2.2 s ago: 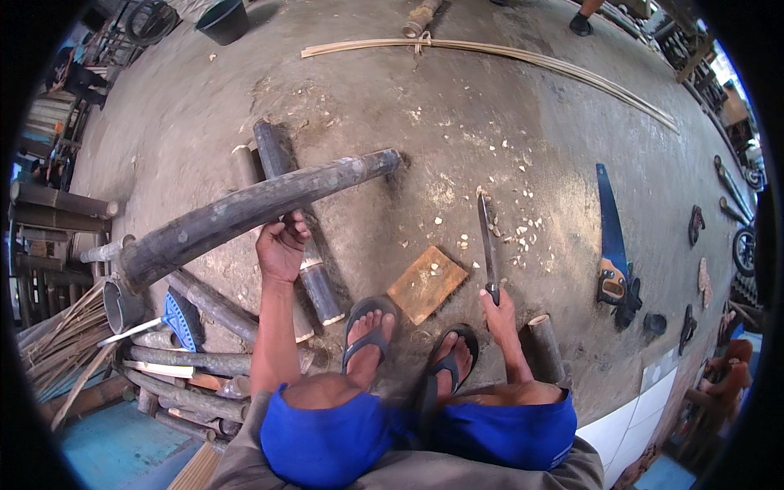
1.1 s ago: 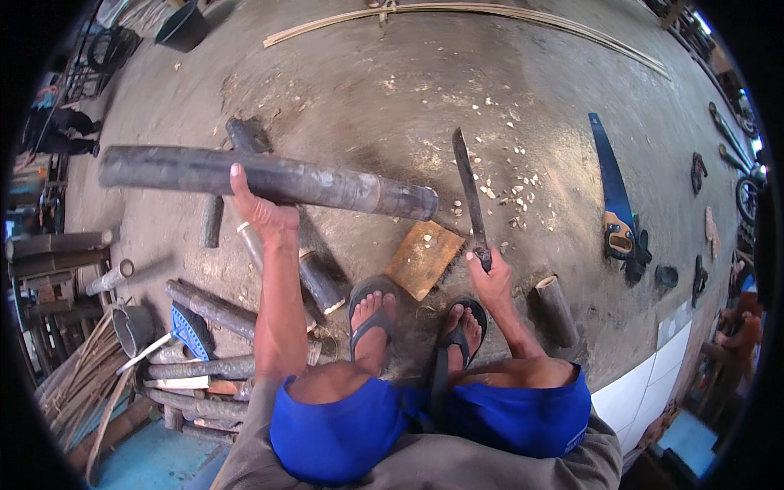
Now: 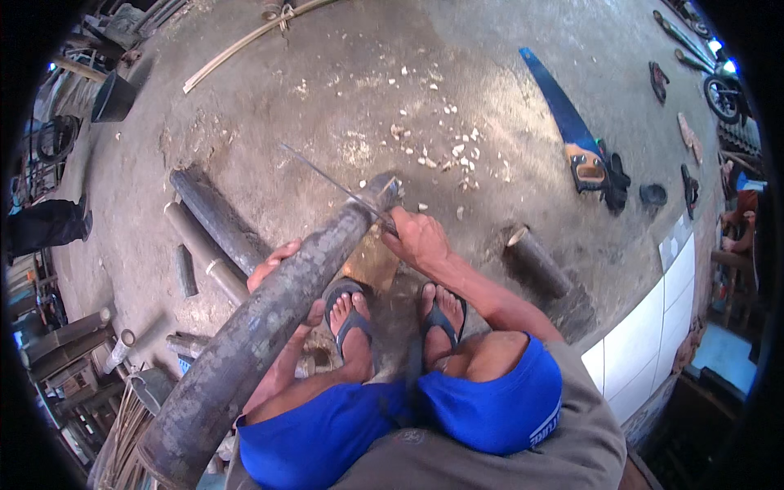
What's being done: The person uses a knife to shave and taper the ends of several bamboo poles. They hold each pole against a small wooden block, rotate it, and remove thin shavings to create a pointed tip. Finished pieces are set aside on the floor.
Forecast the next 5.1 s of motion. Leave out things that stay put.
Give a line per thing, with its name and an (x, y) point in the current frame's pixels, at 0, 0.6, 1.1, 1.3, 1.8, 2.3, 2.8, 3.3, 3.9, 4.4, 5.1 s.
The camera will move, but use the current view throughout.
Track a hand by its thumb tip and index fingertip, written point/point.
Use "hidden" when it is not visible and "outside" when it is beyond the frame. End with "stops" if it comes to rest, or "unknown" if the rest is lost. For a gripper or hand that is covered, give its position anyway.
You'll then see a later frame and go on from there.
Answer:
thick dark bamboo pole: (292, 292) (288, 291) (290, 282) (282, 273) (280, 269) (290, 285) (299, 285) (292, 285) (281, 282) (284, 276) (287, 273)
long knife with black handle: (343, 190) (362, 221) (342, 186) (330, 250) (371, 176) (368, 203) (353, 193) (284, 214) (290, 177) (368, 205) (273, 220)
left hand: (327, 312)/(272, 262) (329, 303)/(275, 252) (328, 295)/(273, 251) (319, 282)/(268, 242) (316, 276)/(264, 239) (325, 303)/(280, 251) (324, 309)/(281, 261) (322, 301)/(287, 250) (317, 298)/(265, 248) (321, 289)/(268, 245) (331, 284)/(285, 237)
right hand: (380, 238)/(392, 226) (383, 248)/(394, 228) (380, 243)/(389, 226) (378, 250)/(388, 227) (404, 223)/(422, 214) (391, 232)/(404, 219) (380, 236)/(395, 224) (367, 246)/(384, 229) (371, 237)/(385, 220) (382, 238)/(395, 220) (378, 250)/(391, 228)

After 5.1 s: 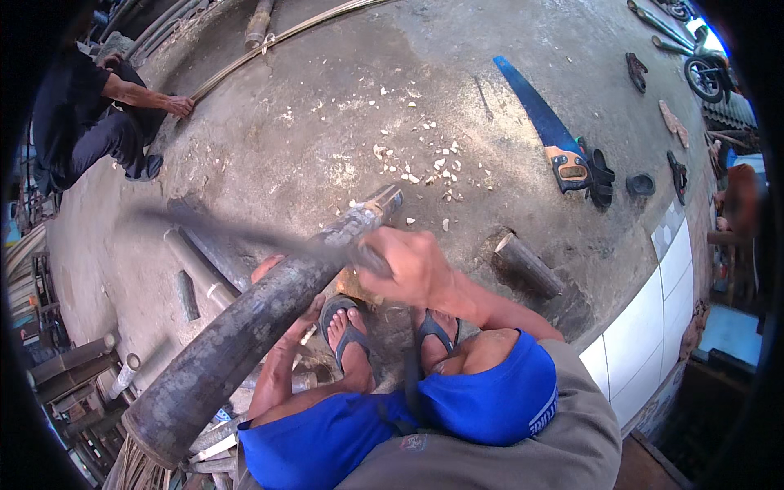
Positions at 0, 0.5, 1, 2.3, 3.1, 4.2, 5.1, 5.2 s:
thick dark bamboo pole: (284, 288) (288, 282) (284, 282) (270, 279) (323, 110) (341, 222) (337, 206) (339, 207)
long knife with black handle: (270, 239) (344, 244) (348, 204) (402, 201) (427, 207) (426, 206) (405, 194) (404, 196)
left hand: (325, 297)/(281, 254) (324, 288)/(281, 250) (324, 291)/(275, 254) (303, 281)/(263, 254) (321, 254)/(296, 228) (340, 331)/(321, 307) (341, 319)/(313, 301) (343, 321)/(314, 302)
right hand: (368, 263)/(379, 242) (388, 248)/(401, 235) (390, 243)/(400, 231) (427, 244)/(439, 239) (436, 249)/(447, 250) (436, 248)/(449, 249) (423, 241)/(436, 239) (423, 242)/(436, 240)

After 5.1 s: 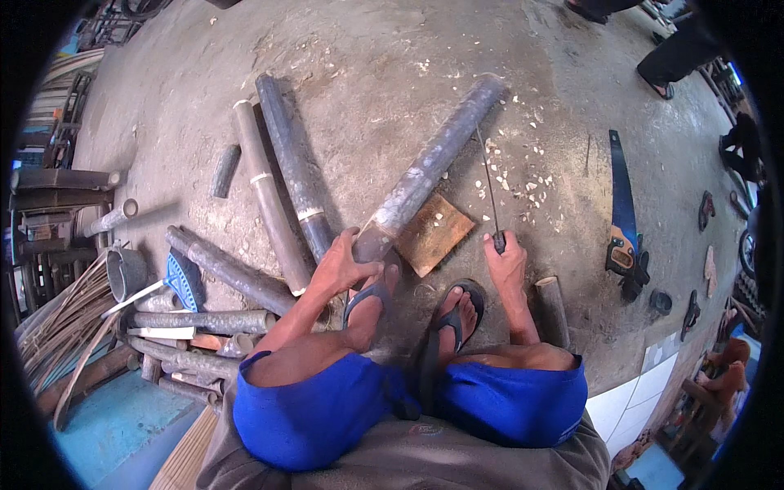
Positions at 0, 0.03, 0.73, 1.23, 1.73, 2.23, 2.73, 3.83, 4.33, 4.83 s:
thick dark bamboo pole: (431, 165) (431, 167) (440, 176) (441, 166) (441, 161) (450, 155) (450, 158) (438, 158) (442, 151) (435, 152)
long knife with black handle: (490, 190) (488, 191) (406, 201) (386, 239) (359, 252) (379, 236) (425, 183) (386, 234) (413, 191) (427, 171)
left hand: (380, 267)/(357, 238) (380, 271)/(356, 240) (381, 281)/(367, 241) (388, 273)/(373, 235) (382, 269)/(363, 235) (390, 264)/(369, 222) (390, 268)/(377, 231) (371, 259)/(372, 245) (363, 259)/(373, 252) (348, 253)/(365, 260)
right hand: (485, 237)/(494, 242) (484, 238)/(494, 243) (431, 248)/(454, 248) (422, 252)/(446, 252) (409, 261)/(435, 258) (422, 256)/(450, 253) (441, 232)/(459, 242) (417, 242)/(440, 243) (436, 232)/(452, 231) (431, 223)/(447, 227)

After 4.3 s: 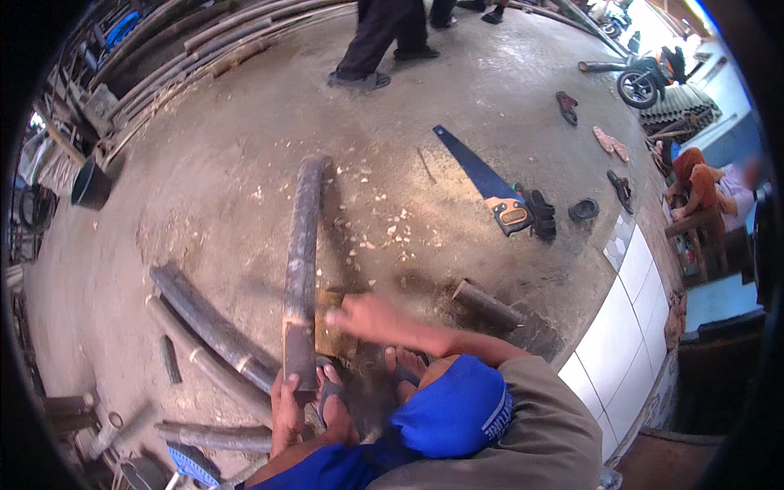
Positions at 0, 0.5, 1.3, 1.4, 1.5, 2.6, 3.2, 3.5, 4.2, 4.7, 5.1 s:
thick dark bamboo pole: (301, 260) (299, 263) (303, 277) (300, 282) (302, 277) (297, 285) (301, 284) (295, 288) (296, 289) (296, 289) (291, 296)
long knife with black handle: (300, 304) (300, 283) (301, 284) (297, 382) (305, 282) (293, 338) (312, 364) (307, 367) (299, 305) (300, 296) (298, 395)
left hand: (295, 377)/(304, 367) (284, 378)/(303, 375) (294, 379)/(318, 374) (294, 379)/(320, 376) (289, 373)/(318, 369) (293, 366)/(313, 362) (289, 371)/(316, 366) (288, 370)/(315, 368) (283, 366)/(317, 363) stops
right hand: (334, 325)/(352, 313) (326, 320)/(347, 312) (335, 318)/(358, 313) (334, 355)/(355, 339) (334, 331)/(358, 322) (334, 353)/(356, 335) (338, 354)/(360, 340) (335, 356)/(357, 341) (334, 337)/(358, 327) (331, 340)/(351, 330) (336, 375)/(350, 354)

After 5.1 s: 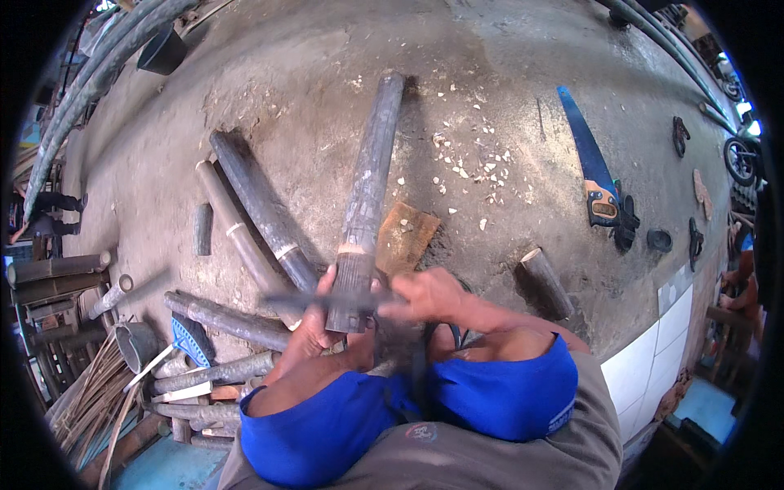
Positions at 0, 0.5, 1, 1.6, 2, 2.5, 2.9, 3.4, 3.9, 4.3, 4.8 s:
thick dark bamboo pole: (369, 192) (367, 188) (371, 186) (365, 188) (370, 186) (360, 190) (356, 192) (354, 187) (351, 182) (349, 184) (300, 153)
long knife with black handle: (337, 301) (349, 279) (362, 243) (337, 306) (379, 193) (356, 228) (348, 261) (352, 227) (352, 201) (331, 263) (432, 222)
left hand: (329, 265)/(370, 274) (326, 263)/(365, 272) (328, 260)/(370, 272) (321, 263)/(362, 273) (330, 264)/(369, 269) (319, 265)/(361, 274) (321, 264)/(360, 271) (319, 265)/(358, 268) (314, 262)/(357, 272) (313, 262)/(355, 269) (291, 195)/(285, 171)
right hand: (388, 294)/(408, 276) (395, 275)/(416, 258) (397, 265)/(418, 251) (383, 294)/(400, 275) (397, 253)/(422, 249) (386, 266)/(410, 257) (387, 269)/(407, 257) (393, 256)/(416, 250) (383, 257)/(406, 247) (382, 265)/(398, 250) (420, 257)/(424, 273)

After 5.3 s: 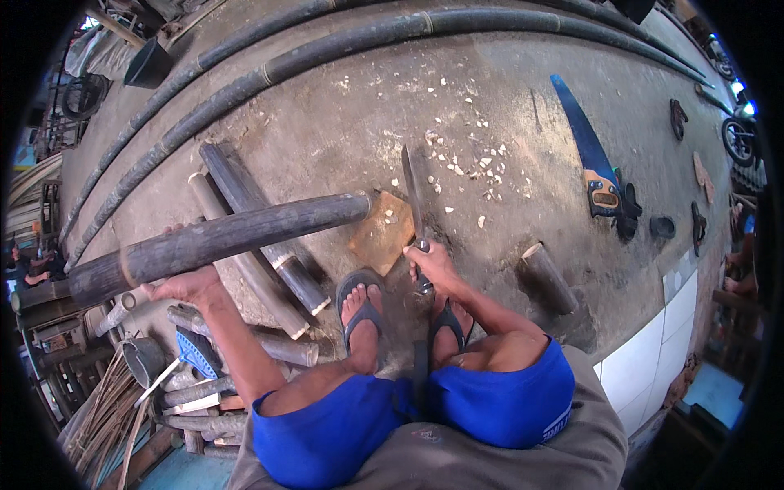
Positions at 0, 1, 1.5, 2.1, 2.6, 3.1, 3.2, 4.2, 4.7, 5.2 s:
thick dark bamboo pole: (214, 239) (247, 251) (255, 249) (237, 255) (251, 269) (342, 260) (338, 260) (255, 247) stops
long knife with black handle: (415, 218) (373, 207) (353, 185) (405, 211) (409, 209) (416, 197) (416, 197) (400, 220) (368, 215) (344, 200)
left hand: (142, 281)/(159, 230) (169, 254)/(188, 218) (170, 263)/(183, 223) (176, 284)/(163, 233) (170, 287)/(195, 261) (301, 283)/(290, 285) (317, 280)/(287, 265) (189, 236)/(204, 224) (197, 233)/(198, 231) (196, 233)/(199, 232)
right hand: (407, 246)/(412, 256) (413, 251)/(428, 245) (405, 244)/(418, 235) (422, 252)/(433, 246) (430, 250)/(441, 248) (434, 256)/(438, 246) (436, 257)/(439, 245) (426, 264)/(438, 259) (410, 256)/(421, 247) (401, 251)/(415, 240)

